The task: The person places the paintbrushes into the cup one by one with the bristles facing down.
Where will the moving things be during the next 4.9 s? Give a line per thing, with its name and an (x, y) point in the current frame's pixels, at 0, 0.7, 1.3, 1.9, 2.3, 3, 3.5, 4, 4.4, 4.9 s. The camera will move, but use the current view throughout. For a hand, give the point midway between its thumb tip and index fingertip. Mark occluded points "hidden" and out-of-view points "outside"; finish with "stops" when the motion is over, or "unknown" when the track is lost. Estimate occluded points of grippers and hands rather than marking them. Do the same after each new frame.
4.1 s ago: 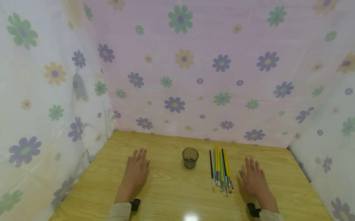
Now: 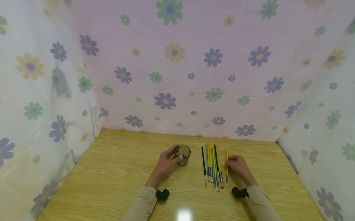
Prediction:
thin yellow paintbrush: (227, 165) (227, 151) (212, 137) (197, 138) (194, 141) (191, 143) stops
right hand: (223, 161) (223, 150) (207, 136) (193, 138) (191, 139) (188, 141) (192, 143) (215, 147) (225, 153) (221, 158)

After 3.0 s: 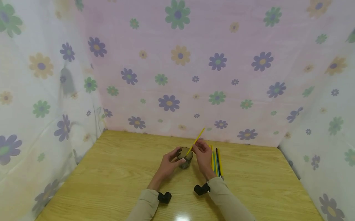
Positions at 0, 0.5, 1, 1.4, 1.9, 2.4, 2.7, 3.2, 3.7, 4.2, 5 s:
right hand: (191, 143) (194, 145) (217, 150) (227, 156) (223, 161) (219, 163) (218, 165) (219, 165) (221, 167) (222, 168) (221, 162)

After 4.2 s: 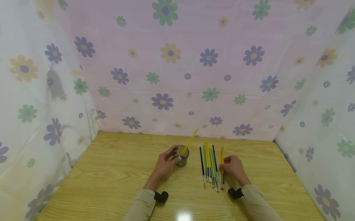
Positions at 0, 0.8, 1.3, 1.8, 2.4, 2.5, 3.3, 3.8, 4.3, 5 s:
thick yellow paintbrush: (222, 167) (219, 165) (214, 151) (209, 137) (197, 138) (195, 138) (189, 140) stops
right hand: (219, 164) (217, 159) (212, 149) (204, 138) (193, 137) (192, 137) (190, 143) (208, 150) (220, 155) (219, 156)

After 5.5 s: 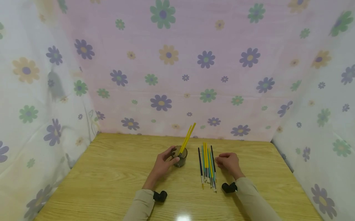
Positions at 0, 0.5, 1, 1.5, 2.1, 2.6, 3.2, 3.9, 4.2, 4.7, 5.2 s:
black paintbrush: (214, 163) (214, 163) (214, 163) (218, 164) (219, 165) (219, 162) (211, 146) (197, 139) (193, 140) (190, 143) (189, 143)
right hand: (214, 157) (213, 158) (212, 157) (214, 158) (214, 160) (216, 157) (207, 143) (194, 136) (191, 137) (187, 140) (186, 140)

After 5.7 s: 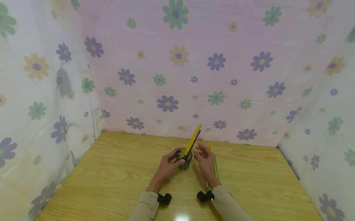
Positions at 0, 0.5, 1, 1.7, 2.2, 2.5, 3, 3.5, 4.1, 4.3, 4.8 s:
light teal paintbrush: (217, 171) (217, 171) (217, 171) (217, 171) (220, 171) (222, 172) (222, 173) (224, 172) (223, 161) (219, 156) (211, 140)
right hand: (193, 148) (208, 157) (217, 164) (215, 167) (218, 168) (218, 171) (219, 172) (220, 171) (219, 161) (214, 156) (206, 140)

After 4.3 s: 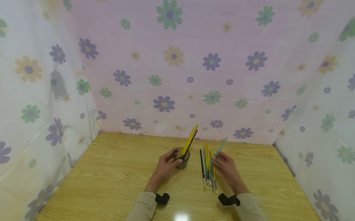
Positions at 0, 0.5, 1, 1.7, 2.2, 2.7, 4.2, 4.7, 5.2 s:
light teal paintbrush: (216, 155) (208, 140) (196, 140) (191, 142) (191, 144) stops
right hand: (211, 155) (203, 140) (192, 140) (187, 142) (187, 144) (188, 148) (214, 167) (211, 168) (215, 167)

